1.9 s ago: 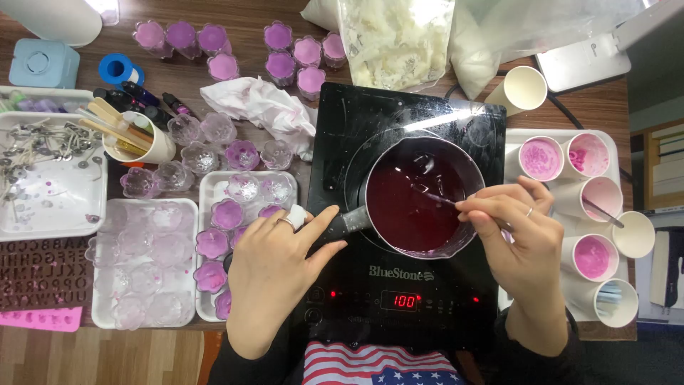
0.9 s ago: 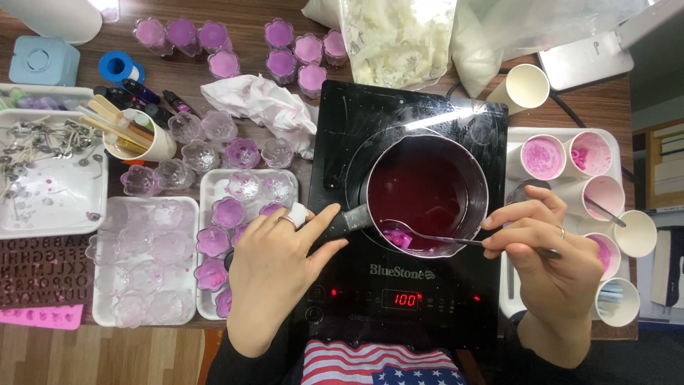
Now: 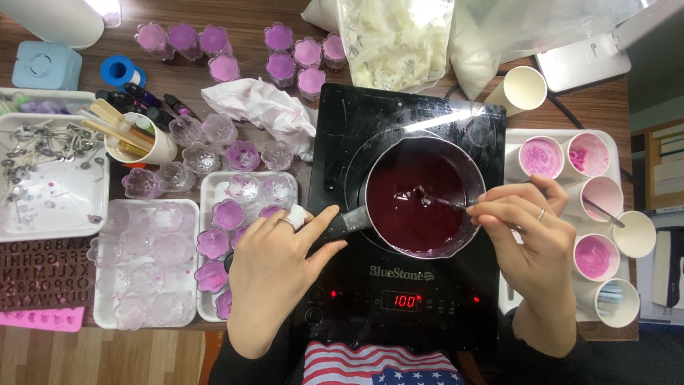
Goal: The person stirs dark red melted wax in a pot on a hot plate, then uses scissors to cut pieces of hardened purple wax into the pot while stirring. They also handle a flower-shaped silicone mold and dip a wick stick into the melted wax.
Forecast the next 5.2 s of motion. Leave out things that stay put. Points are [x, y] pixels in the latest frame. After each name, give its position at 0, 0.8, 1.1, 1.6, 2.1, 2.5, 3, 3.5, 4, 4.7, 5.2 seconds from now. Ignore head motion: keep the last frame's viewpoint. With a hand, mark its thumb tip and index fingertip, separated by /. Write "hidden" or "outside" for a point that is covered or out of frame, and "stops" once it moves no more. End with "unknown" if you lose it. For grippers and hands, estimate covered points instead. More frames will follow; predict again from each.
metal stirring spoon: [466, 209] [463, 237] [432, 208] [484, 223] [422, 210] [482, 216] [423, 213] [468, 233] [435, 206] [427, 212] [463, 230]
right hand: [478, 212]/[474, 213] [478, 225]/[470, 236] [441, 221]/[440, 217] [493, 215]/[492, 227] [434, 226]/[432, 218] [479, 212]/[485, 219] [436, 226]/[432, 219] [468, 236]/[473, 235] [434, 233]/[435, 218] [438, 230]/[432, 220] [472, 231]/[470, 234]

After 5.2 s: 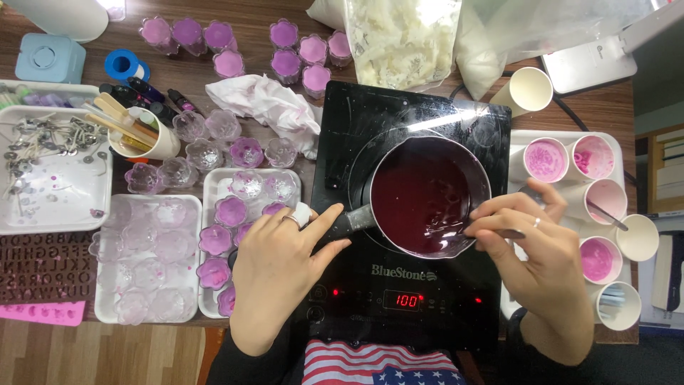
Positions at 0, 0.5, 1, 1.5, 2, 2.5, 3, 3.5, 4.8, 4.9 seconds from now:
metal stirring spoon: [468, 231] [459, 199] [448, 209] [473, 234] [476, 196] [464, 234] [481, 194] [434, 219] [515, 220] [515, 216]
right hand: [477, 232]/[475, 235] [465, 210]/[465, 206] [460, 216]/[456, 213] [482, 237]/[480, 237] [482, 203]/[483, 202] [470, 238]/[467, 236] [488, 195]/[490, 200] [449, 232]/[444, 227] [538, 228]/[536, 230] [537, 226]/[535, 228]

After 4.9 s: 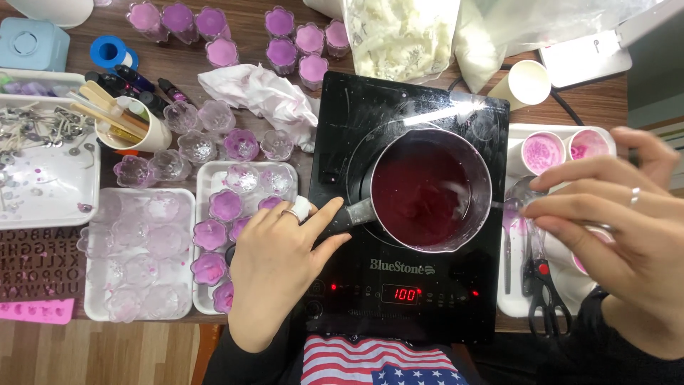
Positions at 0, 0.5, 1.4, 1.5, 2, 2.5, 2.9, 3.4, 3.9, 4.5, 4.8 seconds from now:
metal stirring spoon: [515, 211] [518, 209] [483, 169] [469, 169] [448, 246] [430, 242] [419, 239] [427, 235] [436, 226] [443, 222] [448, 223]
left hand: [345, 238]/[335, 200] [346, 238]/[336, 199] [347, 238]/[337, 200] [347, 238]/[338, 200] [348, 238]/[339, 200] [344, 229]/[338, 193] [338, 217]/[340, 190] [339, 179]/[347, 154] [392, 198]/[392, 134] [438, 200]/[441, 158] [455, 206]/[452, 179]
right hand: [537, 221]/[535, 223] [542, 216]/[537, 217] [489, 176]/[491, 178] [475, 177]/[475, 178] [459, 266]/[460, 255] [425, 273]/[430, 265] [413, 273]/[414, 268] [419, 270]/[423, 263] [438, 275]/[442, 260] [465, 238]/[471, 226] [469, 230]/[477, 219]

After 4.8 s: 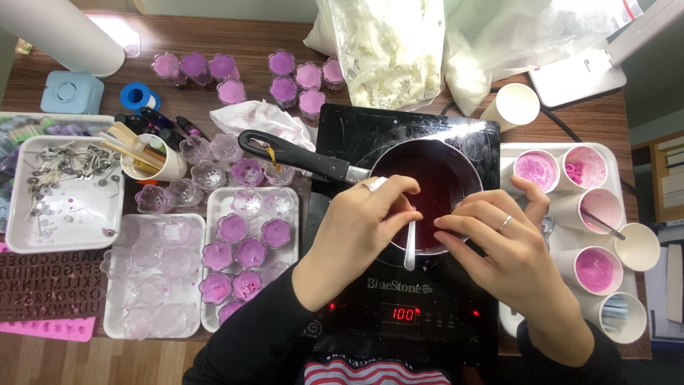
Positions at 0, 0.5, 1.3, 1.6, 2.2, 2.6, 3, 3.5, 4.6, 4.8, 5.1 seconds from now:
metal stirring spoon: [411, 231] [409, 231] hidden hidden hidden hidden hidden hidden [399, 237] [404, 233] [447, 192]
flower-shaped mold with light purple wax: [231, 93] [231, 93] [231, 93] [231, 93] [231, 93] [231, 93] [226, 109] [185, 92] [339, 273] [356, 272] [368, 265]
left hand: [418, 215]/[413, 190] [414, 206]/[403, 192] [252, 302]/[254, 280] [209, 286]/[195, 270] [191, 161]/[165, 131] [211, 130]/[173, 95] [220, 126]/[187, 87] [165, 124]/[114, 67] [358, 300]/[333, 242] [375, 301]/[353, 246] [387, 291]/[366, 238]
right hand: [437, 238]/[443, 227] [441, 231]/[446, 220] [292, 317]/[270, 287] [221, 312]/[199, 280] [190, 140]/[176, 124] [224, 103]/[201, 90] [234, 116]/[203, 97] [183, 110]/[153, 77] [390, 300]/[387, 264] [400, 279]/[396, 255] [459, 207]/[457, 195]

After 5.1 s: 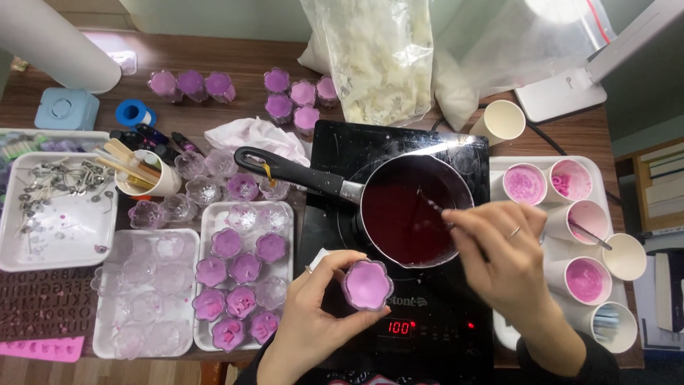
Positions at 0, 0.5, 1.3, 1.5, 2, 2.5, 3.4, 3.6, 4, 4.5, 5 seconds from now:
metal stirring spoon: [441, 212] [439, 242] [429, 222] [432, 231] [427, 235] [472, 193] [461, 192] stops
flower-shaped mold with light purple wax: [367, 284] [351, 276] [355, 268] [358, 264] [359, 264] [364, 271] [478, 329] [526, 347] [572, 350] [581, 353] [580, 348]
black scissors with red pivot: [532, 311] [532, 311] [532, 311] [532, 311] [532, 311] [532, 311] [532, 311] [532, 311] [532, 311] [624, 308] [642, 318]
left hand: [385, 311]/[364, 258] [370, 302]/[352, 250] [372, 296]/[357, 244] [376, 292]/[359, 239] [377, 292]/[361, 238] [380, 299]/[365, 243] [486, 366]/[481, 295] [531, 383]/[532, 315] [576, 377]/[566, 325] [586, 378]/[574, 333] [585, 375]/[573, 325]
right hand: [454, 226]/[451, 215] [463, 246]/[455, 242] [447, 223]/[442, 224] [453, 232]/[447, 231] [443, 241]/[438, 238] [511, 181]/[497, 178] [526, 296]/[531, 275] [541, 332]/[543, 311] [574, 341]/[581, 327] [566, 338]/[591, 321] [576, 349]/[594, 339]

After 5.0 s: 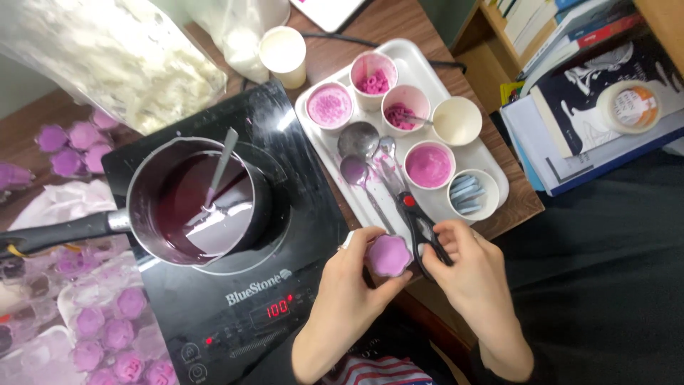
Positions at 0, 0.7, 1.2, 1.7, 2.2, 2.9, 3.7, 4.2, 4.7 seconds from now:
flower-shaped mold with light purple wax: [388, 256] [152, 312] [113, 254] [137, 218] [147, 214] [155, 226] [157, 226] [160, 220] [155, 220]
black scissors with red pivot: [408, 201] [338, 203] [288, 207] [291, 188] [273, 185] [260, 187] [252, 188] [258, 184] [262, 182]
left hand: [407, 276]/[381, 235] [186, 313]/[136, 280] [123, 249]/[95, 229] [120, 210]/[112, 195] [131, 201]/[120, 198] [137, 206]/[128, 206] [142, 202]/[130, 206] [139, 193]/[129, 202] [180, 225]/[136, 197]
right hand: [424, 248]/[437, 229] [332, 255]/[322, 206] [313, 239]/[269, 193] [317, 221]/[273, 170] [291, 208]/[243, 167] [249, 194]/[222, 168] [237, 193]/[213, 173] [251, 189]/[229, 170] [254, 192]/[236, 166]

